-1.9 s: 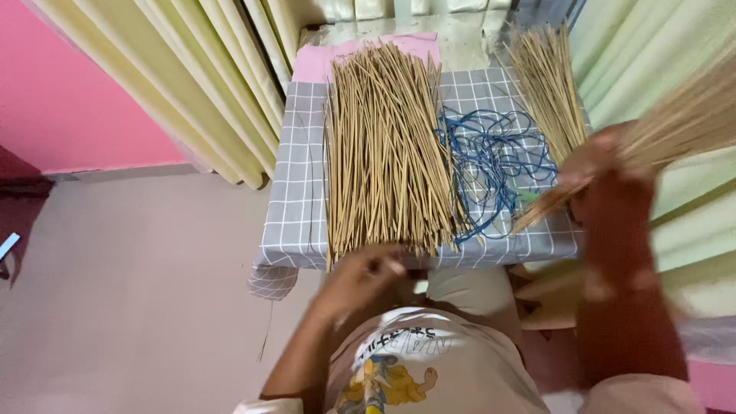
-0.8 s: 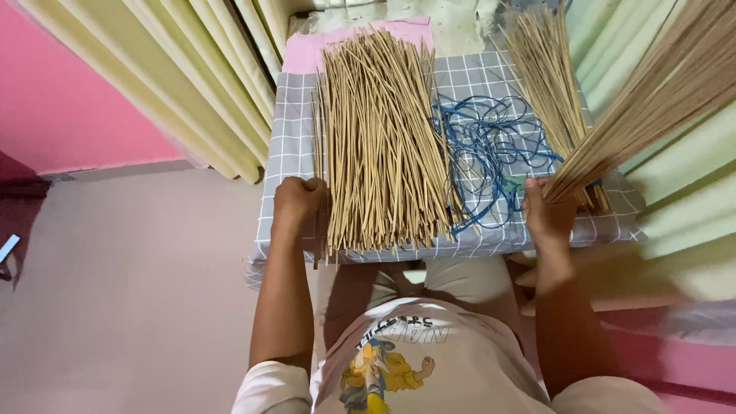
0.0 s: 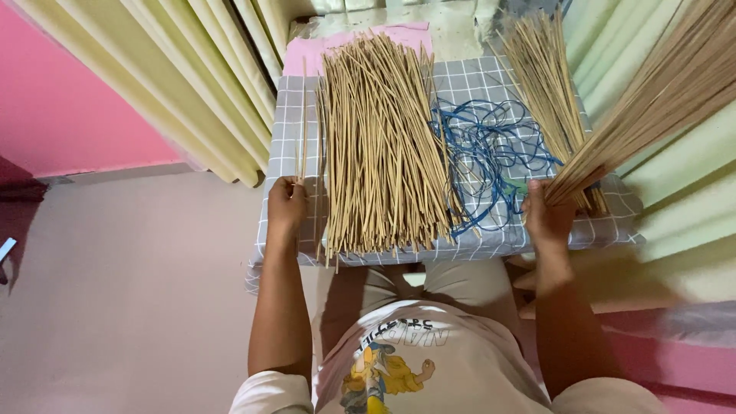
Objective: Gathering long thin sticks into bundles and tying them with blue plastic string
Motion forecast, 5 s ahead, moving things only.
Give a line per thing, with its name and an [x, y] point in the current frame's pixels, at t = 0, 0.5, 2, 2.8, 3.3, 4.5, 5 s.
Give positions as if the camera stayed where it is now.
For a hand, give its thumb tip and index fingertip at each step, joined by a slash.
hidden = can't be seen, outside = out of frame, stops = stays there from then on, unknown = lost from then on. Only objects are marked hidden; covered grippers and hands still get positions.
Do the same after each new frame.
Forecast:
bundle of long thin sticks: [653, 98] [547, 93] [417, 121] [444, 124] [683, 127] [247, 185] [259, 194]
a few thin sticks: [302, 132] [398, 149] [366, 159] hidden hidden hidden hidden
left hand: [299, 189]/[305, 184] [385, 207]/[388, 204] [388, 215]/[386, 207] [411, 225]/[412, 209] [372, 223]/[375, 216] [313, 182]/[324, 199] [315, 182]/[327, 208]
right hand: [534, 182]/[529, 193] [436, 208]/[432, 189] [394, 231]/[398, 237] [409, 240]/[405, 238] [595, 157]/[600, 166] [401, 218]/[409, 222] [439, 198]/[424, 190]

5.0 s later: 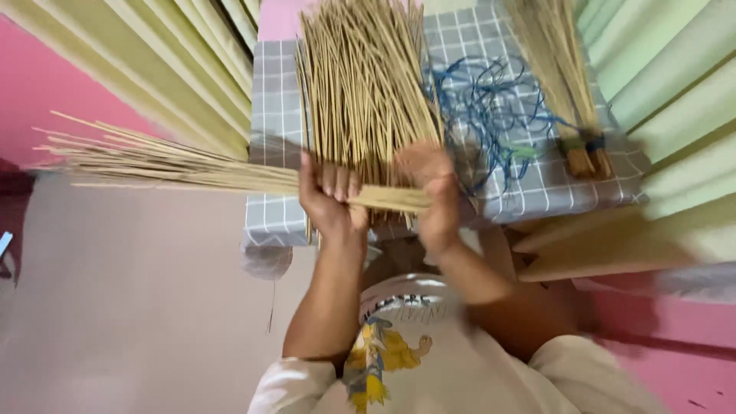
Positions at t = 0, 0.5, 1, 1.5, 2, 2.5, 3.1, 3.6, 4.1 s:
bundle of long thin sticks: [236, 175] [185, 173] [192, 174] [187, 203] [232, 218] [235, 242] [232, 248] [233, 253] [238, 257]
length of blue plastic string: hidden hidden hidden hidden hidden [488, 156] [517, 117] [496, 110] [478, 104]
left hand: [296, 157]/[310, 185] [328, 182]/[347, 223] [369, 209]/[355, 227] [391, 248]/[363, 263] [379, 229]/[398, 214] [328, 212]/[323, 213] [318, 216]/[306, 218] [313, 220]/[301, 214] [315, 223]/[304, 217]
right hand: [428, 166]/[412, 158] [381, 237]/[374, 184] [385, 254]/[413, 263] [381, 278]/[386, 277] [386, 216]/[405, 220] [475, 200]/[481, 171] [539, 90]/[538, 102] unknown

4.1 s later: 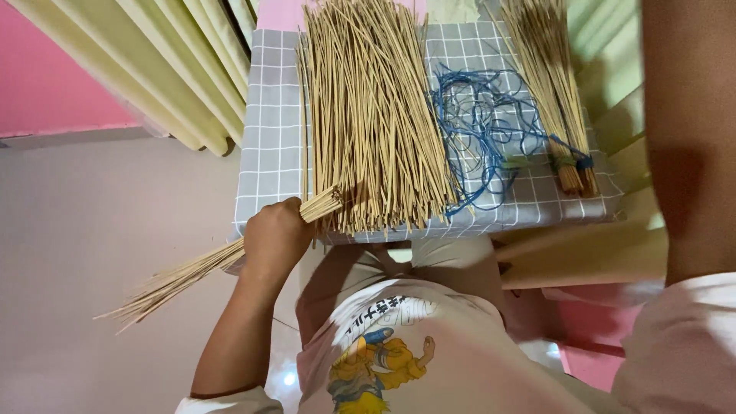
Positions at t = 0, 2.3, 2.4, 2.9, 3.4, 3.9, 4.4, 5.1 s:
bundle of long thin sticks: [224, 255] [275, 101] [275, 107] [262, 95] [271, 122] [317, 178] [327, 205] [336, 240]
length of blue plastic string: [483, 121] [456, 63] [406, 8] [399, 73] [416, 158] [456, 228] [394, 204] [406, 259]
left hand: [309, 225]/[297, 217] [376, 74]/[359, 63] [386, 83]/[353, 51] [296, 28]/[330, 53] [324, 34]/[345, 93] [425, 141]/[406, 175] [435, 183]/[415, 199] [432, 211]/[439, 187]

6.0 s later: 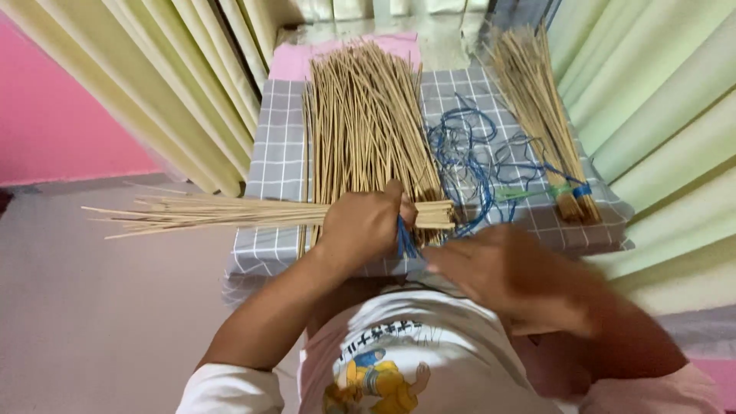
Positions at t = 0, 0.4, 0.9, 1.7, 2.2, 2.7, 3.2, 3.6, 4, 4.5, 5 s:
bundle of long thin sticks: [276, 213] [298, 197] [279, 171] [293, 190] [271, 190] [291, 199] [259, 179] [286, 188] [265, 172] [283, 197] [258, 166]
length of blue plastic string: [407, 239] [417, 210] [390, 185] [419, 249] [405, 222] [414, 235] [391, 185] [412, 214] [390, 174] [410, 217] [395, 164]
left hand: [407, 203]/[388, 203] [414, 208]/[400, 204] [391, 146]/[387, 148] [422, 201]/[410, 202] [398, 178]/[393, 182] [417, 198]/[400, 194] [383, 152]/[379, 161] [412, 182]/[403, 183] [385, 141]/[381, 147] [403, 188]/[397, 194] [387, 129]/[382, 140]
right hand: [445, 269]/[429, 252] [432, 169]/[423, 173] [403, 216]/[412, 233] [435, 193]/[421, 194] [432, 225]/[429, 226] [434, 184]/[429, 188] [406, 208]/[408, 205] [434, 168]/[426, 172] [404, 211]/[395, 216] [431, 174]/[416, 181] [402, 186]/[406, 201]

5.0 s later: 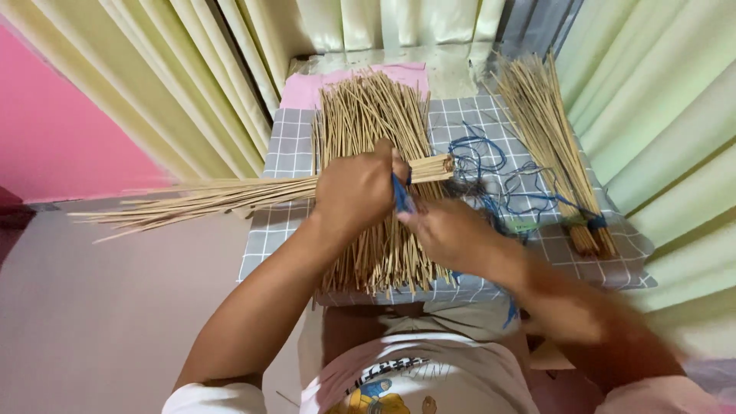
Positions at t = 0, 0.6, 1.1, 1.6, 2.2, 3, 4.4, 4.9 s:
bundle of long thin sticks: [265, 192] [296, 216] [234, 194] [286, 208] [219, 203] [233, 213] [250, 221] [291, 234]
length of blue plastic string: [401, 190] [428, 222] [391, 188] [415, 227] [405, 217] [402, 195] [417, 230] [409, 220]
left hand: [394, 156]/[389, 166] [414, 211]/[412, 206] [380, 159]/[375, 167] [410, 207]/[397, 211] [387, 192]/[379, 199] [386, 167]/[379, 181] [400, 210]/[395, 218] [397, 207]/[395, 209]
right hand: [409, 211]/[412, 225] [444, 186]/[432, 191] [404, 233]/[395, 237] [443, 186]/[420, 191] [434, 230]/[418, 222] [422, 217]/[414, 221] [438, 202]/[426, 208] [425, 213]/[420, 220]

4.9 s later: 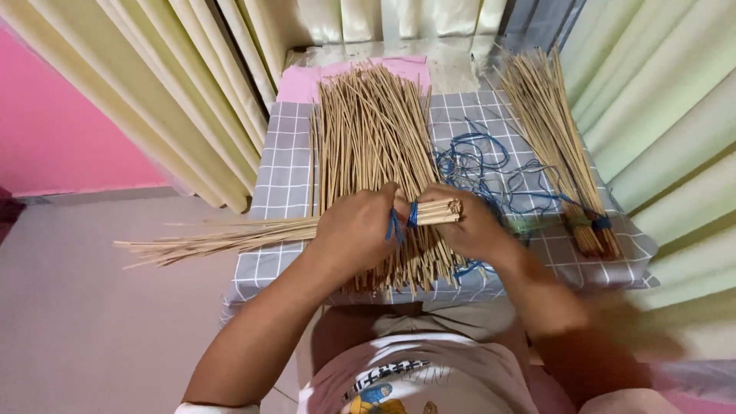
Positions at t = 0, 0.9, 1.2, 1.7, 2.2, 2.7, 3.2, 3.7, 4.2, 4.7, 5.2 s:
bundle of long thin sticks: [287, 230] [337, 194] [326, 235] [318, 236] [322, 199] [379, 193] [378, 196] [376, 200] [378, 201] [382, 201] [396, 202]
length of blue plastic string: [411, 215] [431, 244] [413, 249] [421, 255] [454, 288] [431, 279] [419, 277] [413, 266] [413, 283] [418, 282] [441, 272]
left hand: [400, 202]/[397, 203] [446, 215]/[427, 219] [450, 224]/[429, 243] [436, 267]/[425, 240] [446, 287]/[454, 248] [417, 270]/[425, 250] [405, 267]/[418, 258] [411, 277]/[414, 275] [407, 289]/[408, 276] [404, 283]/[418, 268] [393, 279]/[395, 276]
right hand: [427, 208]/[422, 215] [475, 239]/[461, 225] [448, 251]/[435, 251] [428, 250]/[421, 255] [456, 292]/[455, 285] [430, 289]/[418, 267] [435, 258]/[444, 232] [414, 273]/[403, 261] [427, 285]/[417, 286] [428, 288]/[417, 284] [483, 266]/[483, 260]

